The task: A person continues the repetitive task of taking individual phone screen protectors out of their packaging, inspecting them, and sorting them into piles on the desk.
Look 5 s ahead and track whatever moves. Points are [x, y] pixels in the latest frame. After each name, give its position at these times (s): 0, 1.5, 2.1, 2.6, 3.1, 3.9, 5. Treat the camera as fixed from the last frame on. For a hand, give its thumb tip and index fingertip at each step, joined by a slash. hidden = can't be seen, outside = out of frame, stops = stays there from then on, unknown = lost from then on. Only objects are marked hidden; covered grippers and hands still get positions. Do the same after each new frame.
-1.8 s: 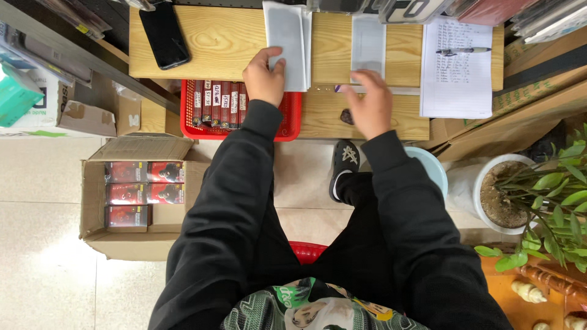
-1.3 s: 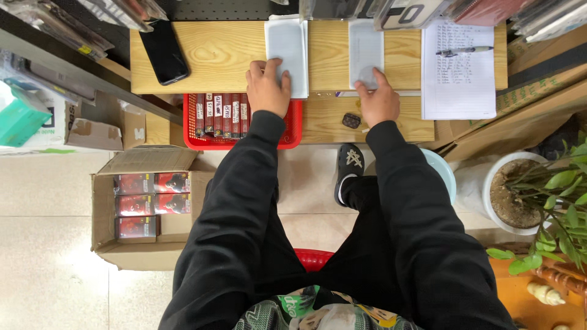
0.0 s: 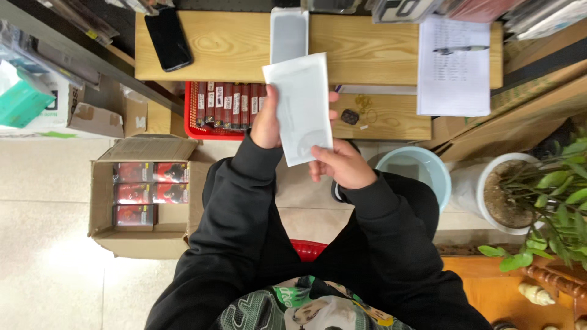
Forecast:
white paper sleeve: [301, 108] [356, 180] [363, 195] [354, 186] [338, 153] [325, 139] [319, 133]
black glass screen protector: hidden [369, 129] [387, 129] [396, 125] [337, 151] [326, 138] [318, 133]
left hand: [272, 87]/[322, 84] [326, 138]/[381, 181] [354, 176]/[388, 188] [343, 149]/[383, 172] [312, 122]/[360, 139] [307, 114]/[339, 113] [302, 108]/[333, 106]
right hand: [312, 153]/[314, 162] [406, 146]/[357, 103] [439, 109]/[400, 84] [453, 93]/[414, 74] [371, 110]/[341, 99] [352, 136]/[344, 94] [325, 161]/[309, 124]

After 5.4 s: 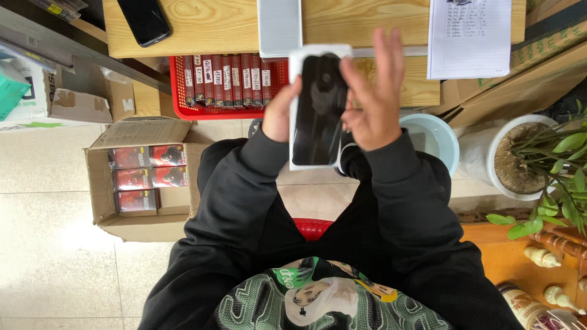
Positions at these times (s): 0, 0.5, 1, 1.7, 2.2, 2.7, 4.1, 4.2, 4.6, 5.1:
white paper sleeve: [318, 108] [285, 82] [319, 113] [325, 112] [315, 100] [286, 77] [281, 72] [276, 72] [269, 66] [288, 89]
black glass screen protector: [320, 109] [288, 80] [321, 115] [326, 114] [318, 105] [290, 80] [278, 67] [272, 67] [282, 69] [301, 89]
left hand: [302, 83]/[335, 88] [257, 57]/[310, 54] [306, 84]/[338, 78] [310, 89]/[339, 84] [293, 75]/[327, 77] [257, 57]/[312, 46] [232, 47]/[282, 31] [225, 47]/[276, 31] [258, 45]/[261, 22] [297, 68]/[301, 33]
right hand: [349, 123]/[351, 64] [295, 173]/[271, 138] [331, 137]/[315, 88] [340, 113]/[338, 60] [345, 105]/[352, 51] [329, 123]/[319, 76] [318, 150]/[298, 114] [323, 144]/[305, 110] [311, 172]/[287, 134] [315, 159]/[291, 128]

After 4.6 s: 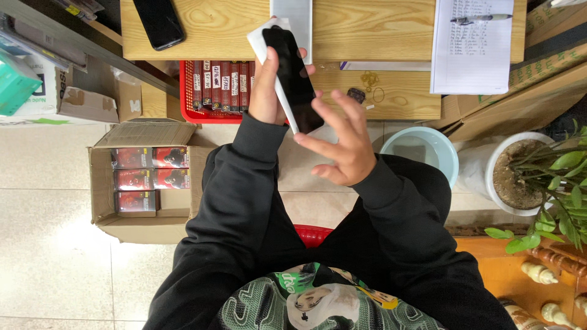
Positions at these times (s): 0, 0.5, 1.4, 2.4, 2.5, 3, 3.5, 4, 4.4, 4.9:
white paper sleeve: [281, 75] [299, 98] [334, 113] [307, 100] [306, 101] [315, 106] [334, 106] [328, 112] [331, 116] [343, 121]
black glass screen protector: [293, 79] [311, 98] hidden [380, 123] [379, 122] [374, 109] [356, 107] [338, 109] [334, 115] [342, 121]
left hand: [272, 55]/[275, 33] [309, 78]/[313, 46] [354, 129]/[340, 70] [295, 92]/[306, 80] [293, 95]/[299, 85] [310, 99]/[323, 77] [332, 109]/[342, 83] [325, 97]/[344, 88] [312, 95]/[335, 99] [325, 102]/[349, 101]
right hand: [319, 179]/[296, 140] [322, 166]/[300, 135] [349, 111]/[355, 69] [423, 102]/[383, 75] [422, 96]/[384, 69] [408, 77]/[378, 59] [370, 92]/[375, 63] [364, 95]/[372, 64] [361, 111]/[368, 75] [366, 115]/[372, 78]

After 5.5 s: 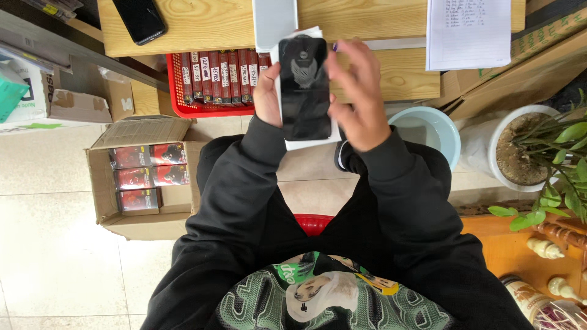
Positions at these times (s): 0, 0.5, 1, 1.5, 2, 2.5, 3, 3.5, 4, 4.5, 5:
white paper sleeve: [305, 90] [288, 83] [300, 95] [317, 117] [318, 114] [332, 119] [335, 127] [324, 103] [311, 84] [312, 96] [314, 113]
black glass screen protector: [305, 88] [292, 80] [303, 92] [320, 117] [322, 115] [337, 118] [343, 126] [397, 92] [391, 93] [378, 98] [365, 105]
left hand: [280, 67]/[306, 63] [265, 62]/[287, 33] [281, 70]/[317, 68] [310, 92]/[326, 82] [314, 90]/[340, 88] [321, 91]/[339, 90] [332, 95]/[342, 99] [318, 87]/[324, 82] [311, 85]/[306, 79] [316, 91]/[305, 98] [324, 105]/[313, 103]
right hand: [335, 103]/[327, 64] [302, 168]/[273, 138] [303, 160]/[281, 126] [358, 109]/[341, 63] [352, 105]/[342, 53] [370, 101]/[356, 45] [360, 125]/[333, 71] [450, 71]/[389, 38] [430, 87]/[382, 46] [405, 87]/[367, 48] [369, 96]/[353, 49]

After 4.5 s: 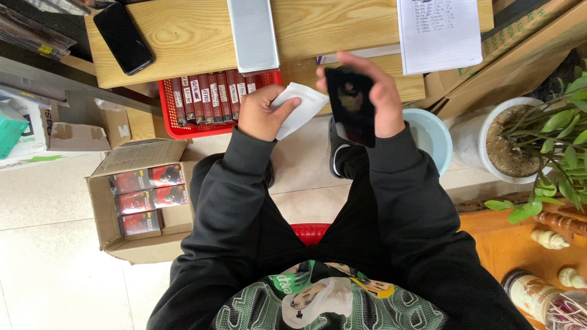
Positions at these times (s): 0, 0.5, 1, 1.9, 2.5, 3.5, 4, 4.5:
white paper sleeve: [295, 108] [299, 124] [301, 127] [313, 153] [319, 144] [306, 121] [285, 88] [307, 76]
black glass screen protector: [351, 105] [341, 113] [349, 107] [362, 81] [333, 83] hidden hidden hidden
left hand: [298, 103]/[289, 110] [308, 116]/[297, 115] [308, 103]/[312, 102] [333, 143]/[337, 139] [325, 115]/[330, 114] [316, 111]/[311, 100] [280, 84]/[266, 79] [305, 87]/[269, 80]
right hand: [373, 94]/[337, 60] [342, 104]/[325, 62] [372, 87]/[336, 59] [409, 47]/[353, 33] [366, 60]/[335, 40] [316, 99]/[316, 92] [306, 120]/[305, 112] [311, 86]/[347, 83]

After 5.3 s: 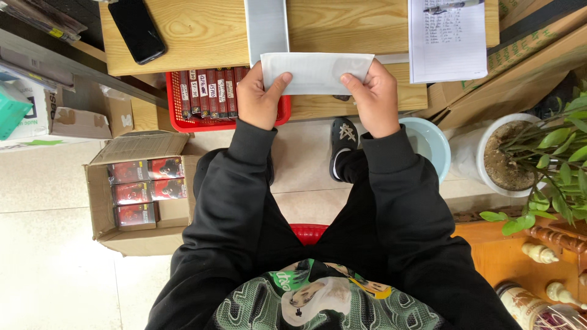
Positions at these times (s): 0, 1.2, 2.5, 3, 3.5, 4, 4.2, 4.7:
white paper sleeve: [316, 73] [319, 80] [309, 75] [278, 34] [271, 34] [286, 35] [284, 32] [300, 39]
stack of white sleeved screen protectors: [267, 27] [267, 27] [267, 27] [267, 27] [267, 27] [273, 33] [273, 31] [289, 37]
left hand: [288, 76]/[287, 70] [312, 90]/[284, 77] [281, 76]/[278, 69] [251, 34]/[247, 31] [252, 32]/[251, 30] [260, 37]/[254, 29] [267, 42]/[262, 33] [278, 46]/[250, 34]
right hand: [344, 79]/[345, 69] [330, 86]/[347, 77] [344, 84]/[339, 76] [288, 73]/[278, 56] [275, 44]/[286, 23] [301, 53]/[301, 52] [289, 48]/[288, 46] [307, 65]/[305, 56]

